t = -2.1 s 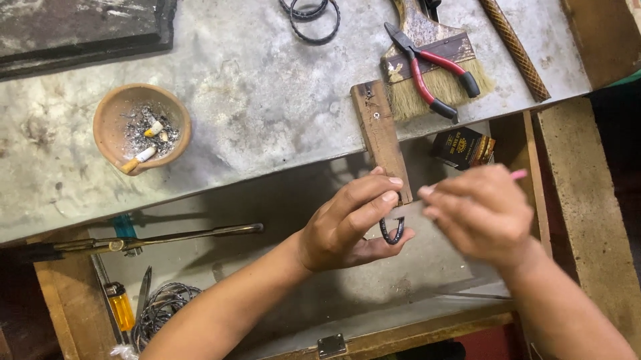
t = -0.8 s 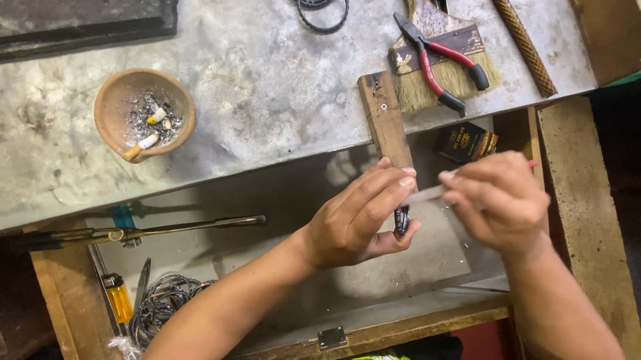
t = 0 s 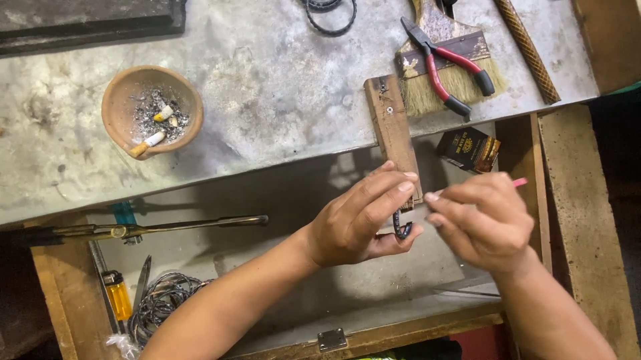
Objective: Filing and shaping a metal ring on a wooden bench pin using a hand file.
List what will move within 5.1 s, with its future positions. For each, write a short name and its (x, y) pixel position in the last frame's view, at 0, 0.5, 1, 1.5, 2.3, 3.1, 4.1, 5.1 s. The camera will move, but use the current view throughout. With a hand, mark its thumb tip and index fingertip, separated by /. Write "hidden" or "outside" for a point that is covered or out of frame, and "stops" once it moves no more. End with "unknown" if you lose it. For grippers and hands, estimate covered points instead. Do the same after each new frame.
flat hand file with red tang: (441, 199) (464, 190) (456, 189) (446, 194) (480, 189) (515, 206) (459, 190) (454, 192)
dark patterned metal ring: (403, 215) (409, 215) (411, 216) (400, 215) (390, 193) (413, 226) (411, 212) (406, 214)
left hand: (422, 229)/(409, 192) (418, 224)/(420, 195) (421, 224)/(423, 194) (422, 231)/(405, 190) (420, 228)/(383, 159) (410, 227)/(404, 208) (421, 233)/(415, 194) (421, 234)/(407, 194)
right hand: (427, 216)/(431, 200) (440, 205)/(443, 191) (458, 189)/(458, 179) (448, 197)/(450, 184) (482, 197)/(480, 163) (454, 220)/(434, 210) (482, 191)/(480, 187) (454, 192)/(463, 192)

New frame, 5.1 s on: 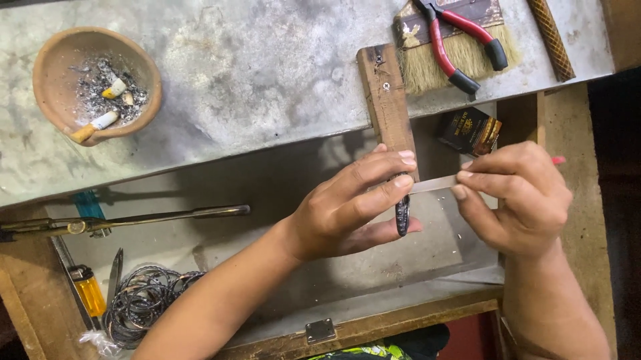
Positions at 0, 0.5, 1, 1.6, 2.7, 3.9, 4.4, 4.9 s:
flat hand file with red tang: (456, 181) (451, 179) (438, 188) (446, 189) (436, 191) (455, 178) (461, 178) (514, 182)
dark patterned metal ring: (403, 208) (402, 208) (405, 207) (424, 207) (408, 207) (410, 205) (414, 205) (404, 218)
left hand: (418, 229)/(405, 187) (415, 227)/(407, 186) (411, 220)/(412, 186) (408, 205)/(438, 189) (406, 208)/(417, 183) (410, 220)/(417, 187) (413, 217)/(422, 187) (427, 244)/(403, 204)
right hand: (456, 181)/(466, 181) (442, 186)/(455, 186) (419, 203)/(429, 195) (452, 191)/(449, 204) (424, 204)/(433, 196) (452, 180)/(462, 178) (456, 178)/(470, 178) (477, 190)/(466, 163)

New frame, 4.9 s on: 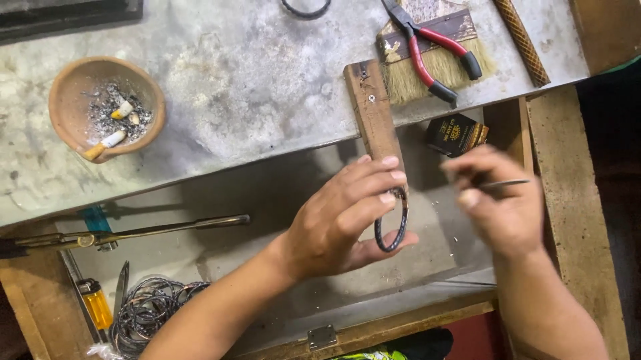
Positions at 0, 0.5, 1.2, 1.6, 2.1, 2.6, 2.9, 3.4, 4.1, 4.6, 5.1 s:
flat hand file with red tang: (496, 184) (503, 205) (505, 209) (492, 196) (499, 232) (493, 218) (495, 223) (505, 216) (507, 211) (520, 223) (493, 216)
dark patterned metal ring: (392, 220) (411, 226) (412, 225) (410, 232) (414, 225) (438, 243) (426, 239) (419, 246) (424, 232) (420, 235) (414, 245)
left hand: (415, 244)/(388, 206) (424, 258)/(407, 209) (432, 260)/(410, 197) (434, 267)/(401, 204) (427, 241)/(421, 204) (436, 275)/(443, 222) (428, 265)/(430, 215) (419, 267)/(425, 228) (419, 252)/(432, 209) (410, 249)/(432, 213) (408, 283)/(403, 226)
right hand: (462, 193)/(451, 168) (440, 240)/(425, 239) (437, 239)/(425, 232) (449, 183)/(431, 191) (434, 227)/(419, 220) (430, 227)/(434, 238) (429, 222)/(413, 225) (431, 220)/(429, 233) (441, 242)/(423, 236) (443, 243)/(433, 236) (455, 227)/(452, 232)

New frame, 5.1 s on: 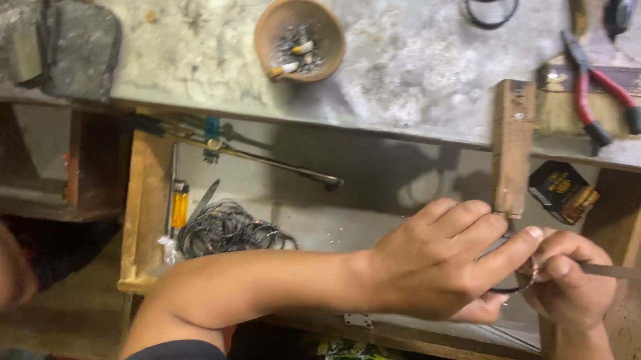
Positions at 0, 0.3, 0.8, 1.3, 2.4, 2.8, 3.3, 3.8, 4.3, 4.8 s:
flat hand file with red tang: (606, 271) (524, 248) (593, 217) (599, 218) (575, 256) (602, 235) (567, 222) (536, 225) (571, 217) (564, 213)
dark patterned metal ring: hidden hidden hidden hidden (509, 234) (538, 259) (520, 224) (510, 222) (515, 219) (527, 227)
small bunch of dark metal rings: (491, 8) (491, 8) (491, 8) outside (458, 87) stops
left hand: (495, 296)/(528, 236) (323, 258)/(308, 230) (386, 220)/(385, 166) outside (503, 218)/(514, 216) (545, 313)/(591, 248) (522, 242)/(548, 206) (511, 243)/(536, 196) (515, 240)/(542, 193) (498, 225)/(559, 198)
right hand: (558, 266)/(543, 273) (557, 245)/(563, 259) (558, 216)/(561, 227) (560, 211)/(553, 215) (521, 246)/(510, 234) (535, 234)/(521, 251) (598, 243)/(563, 221) (514, 231)/(527, 223) (571, 219)/(584, 222) (536, 222)/(552, 220)

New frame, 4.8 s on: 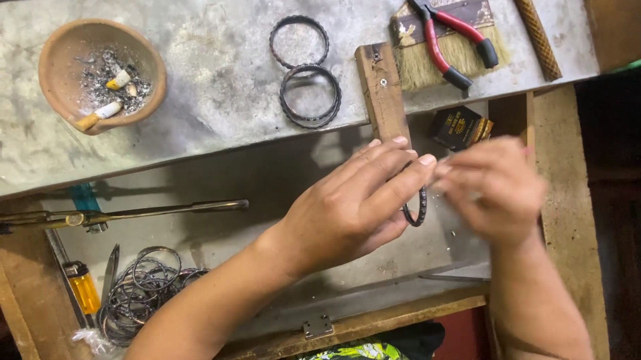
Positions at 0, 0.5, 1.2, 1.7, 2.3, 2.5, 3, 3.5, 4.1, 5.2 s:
flat hand file with red tang: (451, 165) (420, 195) (452, 168) (451, 167) (501, 249) (543, 192) (464, 172) (428, 192) (424, 190) (512, 210)
dark patterned metal ring: (415, 198) (393, 197) (412, 199) (421, 197) (421, 203) (451, 207) (411, 193) (398, 196) (409, 193) (423, 224)
left hand: (395, 200)/(427, 165) (406, 219)/(405, 162) (399, 206)/(426, 168) (405, 208)/(435, 164) (456, 241)/(401, 178) (445, 247)/(454, 195) (414, 213)/(420, 167) (414, 221)/(407, 174) (409, 208)/(424, 172) (436, 251)/(435, 194)
right hand: (432, 181)/(443, 175) (414, 201)/(421, 191) (454, 169)/(463, 165) (448, 174)/(454, 174) (442, 231)/(436, 208) (463, 197)/(447, 197) (469, 184)/(472, 154) (422, 202)/(433, 195) (421, 202)/(429, 191) (457, 231)/(443, 231)

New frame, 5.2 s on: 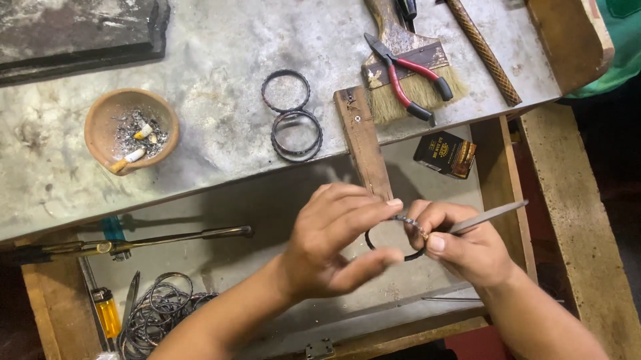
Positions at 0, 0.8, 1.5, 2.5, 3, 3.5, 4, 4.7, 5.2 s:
flat hand file with red tang: (476, 220) (451, 214) (450, 216) (417, 203) (402, 211) (445, 178) (405, 234) (387, 298) (339, 316)
dark patterned metal ring: (395, 236) (396, 241) (395, 250) (381, 209) (390, 210) (386, 210) (380, 290) (310, 318) (318, 303)
left hand: (400, 258)/(396, 207) (406, 251)/(399, 238) (416, 281)/(403, 215) (397, 234)/(381, 183) (389, 231)/(391, 189) (395, 230)/(386, 186) (376, 315)/(376, 292) (298, 342)/(306, 314) outside/(298, 357)
right hand: (429, 241)/(419, 244) (419, 244)/(412, 248) (420, 234)/(407, 242) (425, 204)/(417, 193) (402, 217)/(399, 210) (456, 177)/(454, 174) (387, 266)/(377, 267) (339, 323)/(340, 319) (347, 330)/(339, 336)

